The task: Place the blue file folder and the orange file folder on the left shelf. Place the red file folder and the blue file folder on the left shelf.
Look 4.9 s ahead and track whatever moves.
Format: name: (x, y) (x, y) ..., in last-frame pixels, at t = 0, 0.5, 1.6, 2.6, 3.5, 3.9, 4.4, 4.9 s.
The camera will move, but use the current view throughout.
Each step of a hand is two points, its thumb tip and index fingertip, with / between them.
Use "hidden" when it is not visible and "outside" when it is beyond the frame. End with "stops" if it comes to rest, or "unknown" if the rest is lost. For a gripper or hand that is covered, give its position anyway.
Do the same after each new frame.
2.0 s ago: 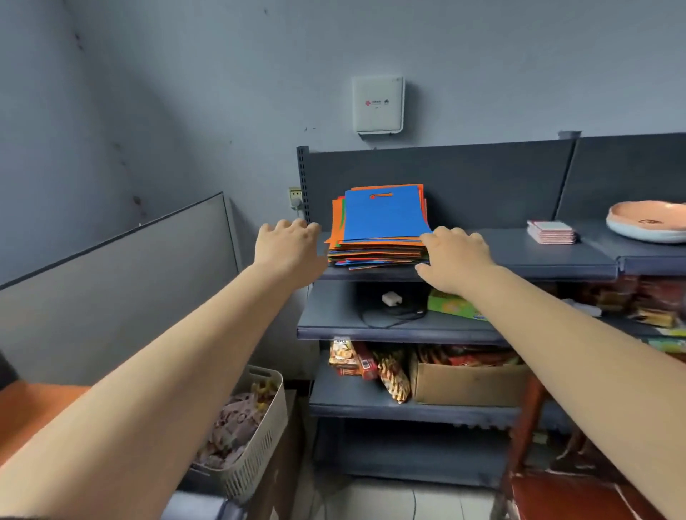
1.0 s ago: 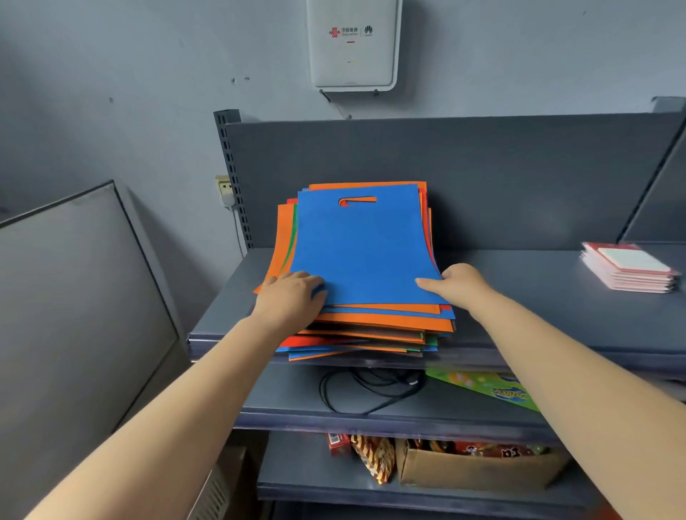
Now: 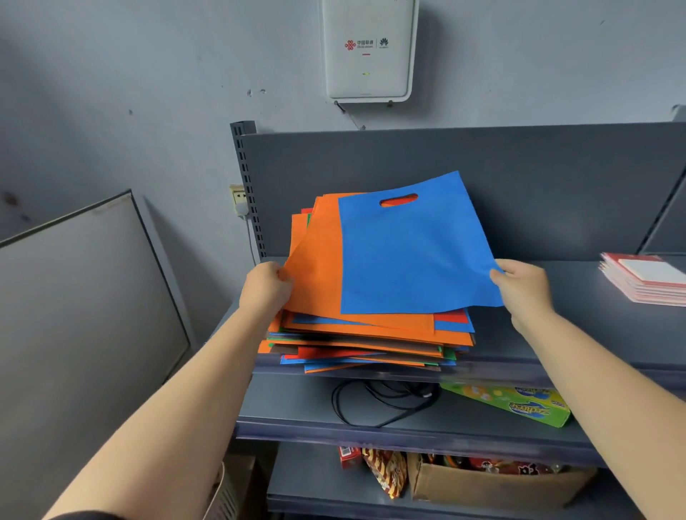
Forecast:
blue bag-style folder: (414, 247) (332, 213) hidden hidden hidden hidden hidden hidden
orange bag-style folder: (322, 263) (172, 240) hidden hidden hidden hidden hidden hidden
left hand: (285, 280)/(283, 284) (100, 288)/(112, 275) unknown
right hand: (496, 273)/(483, 266) (424, 265)/(421, 250) unknown

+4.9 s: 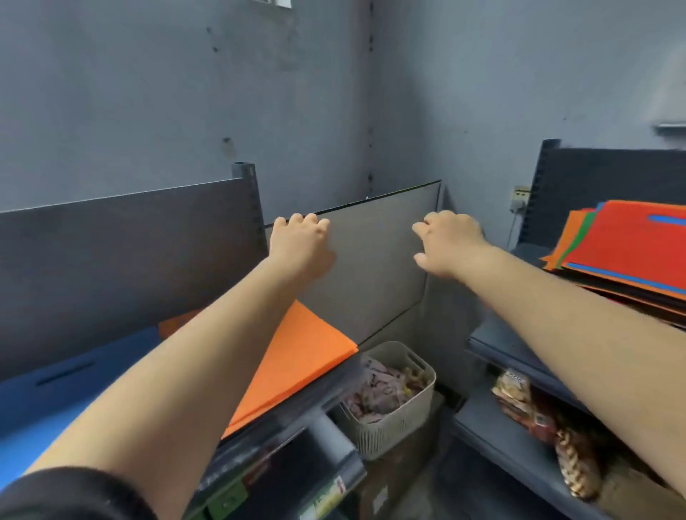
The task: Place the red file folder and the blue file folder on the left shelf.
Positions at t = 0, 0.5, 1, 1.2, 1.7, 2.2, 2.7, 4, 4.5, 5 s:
red bag-style folder: (640, 243) (640, 243) (640, 243) (653, 248) (672, 256) outside (678, 260) (229, 218) (50, 270) outside
blue bag-style folder: (622, 278) (622, 278) (622, 278) (622, 278) (622, 278) (605, 228) (586, 233) (151, 324) (26, 432) outside
left hand: (329, 247)/(320, 229) (548, 246)/(544, 225) (630, 264)/(619, 248) (625, 276)/(615, 266) (624, 268)/(628, 268) (581, 263)/(564, 257) (543, 237)/(554, 235) (14, 397)/(7, 375) outside outside
right hand: (412, 246)/(418, 227) (651, 260)/(657, 235) outside outside outside outside outside (313, 274)/(311, 259) (175, 327)/(168, 311) (68, 378)/(50, 363)

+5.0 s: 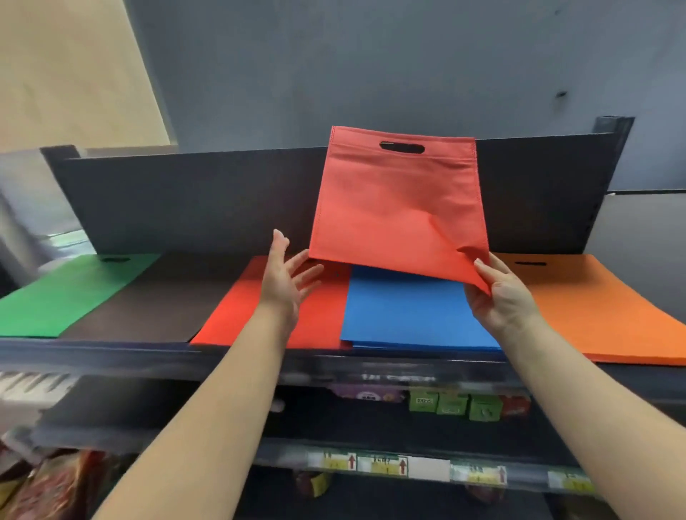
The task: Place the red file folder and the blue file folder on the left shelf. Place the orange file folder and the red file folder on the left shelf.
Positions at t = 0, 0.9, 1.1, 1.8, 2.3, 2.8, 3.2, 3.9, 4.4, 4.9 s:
red bag-style folder: (401, 204) (251, 283) (257, 289) (293, 309) stops
left hand: (280, 232)/(291, 238) (213, 303)/(218, 289) (223, 303)/(228, 293) (365, 243)/(361, 216) outside outside outside outside outside outside
right hand: (471, 259)/(468, 245) (331, 303)/(339, 289) (343, 307)/(352, 288) (428, 248)/(437, 232) outside unknown

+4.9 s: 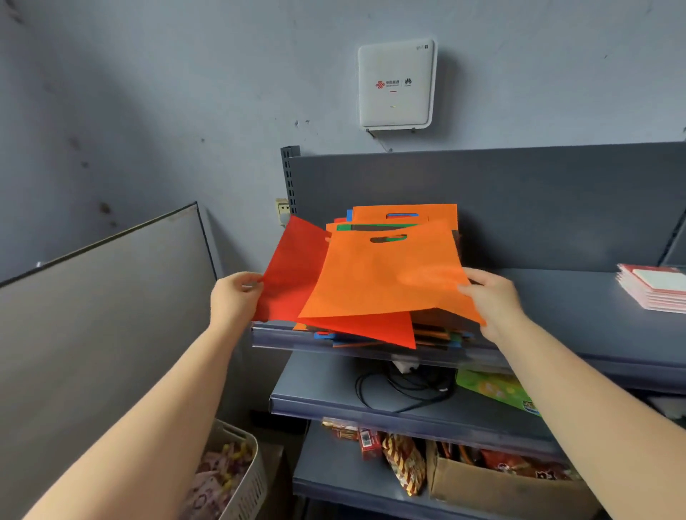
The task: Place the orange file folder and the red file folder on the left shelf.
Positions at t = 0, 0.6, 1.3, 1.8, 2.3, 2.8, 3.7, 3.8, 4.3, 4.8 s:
orange bag-style folder: (390, 272) (207, 256) hidden hidden outside outside stops
red bag-style folder: (298, 279) outside hidden hidden hidden hidden hidden hidden hidden hidden
left hand: (257, 285)/(262, 278) outside unknown
right hand: (458, 286)/(455, 267) (299, 299)/(288, 280) unknown

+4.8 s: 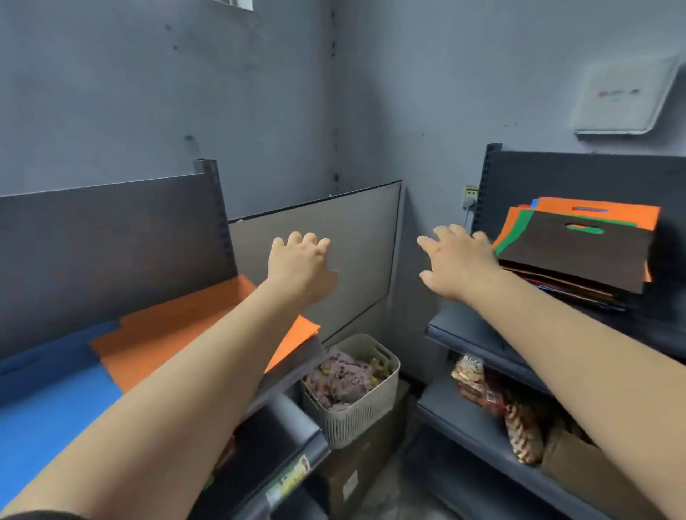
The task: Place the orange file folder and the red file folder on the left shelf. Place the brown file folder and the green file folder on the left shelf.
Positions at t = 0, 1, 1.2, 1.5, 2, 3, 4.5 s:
brown bag-style folder: (577, 250) (577, 250) (577, 250) (580, 249) (611, 247) (527, 205) outside
green bag-style folder: (514, 232) (514, 232) (514, 232) (514, 232) (527, 241) (447, 206) outside
left hand: (337, 266)/(324, 242) (523, 254)/(513, 245) (530, 265)/(526, 254) (544, 267)/(546, 254) (512, 251)/(495, 249) (411, 214)/(417, 208) unknown
right hand: (419, 263)/(420, 239) (597, 265)/(613, 256) (613, 281)/(638, 280) (623, 271)/(636, 280) (682, 272)/(678, 268) (582, 243)/(583, 222) (35, 333)/(10, 291)

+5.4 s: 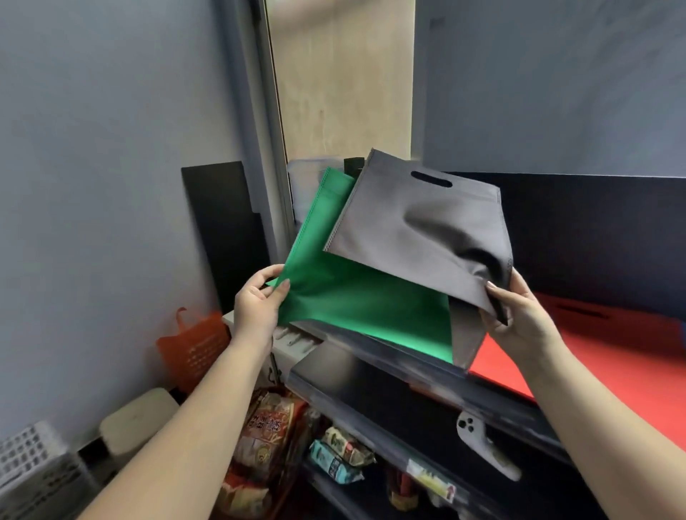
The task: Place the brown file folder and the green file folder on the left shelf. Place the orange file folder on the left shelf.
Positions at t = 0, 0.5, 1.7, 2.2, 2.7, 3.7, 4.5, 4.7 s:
brown bag-style folder: (426, 227) (381, 227) (395, 276) (416, 307) (433, 312) hidden hidden hidden
green bag-style folder: (338, 279) (310, 258) (327, 276) (327, 276) (327, 276) hidden hidden hidden
left hand: (287, 283)/(286, 269) (273, 262)/(274, 251) (335, 274)/(334, 278) (373, 304)/(376, 294) (425, 305)/(426, 280) unknown
right hand: (480, 288)/(486, 257) (420, 258)/(421, 232) (435, 286)/(437, 259) (475, 340)/(482, 333) (486, 329)/(501, 316) unknown

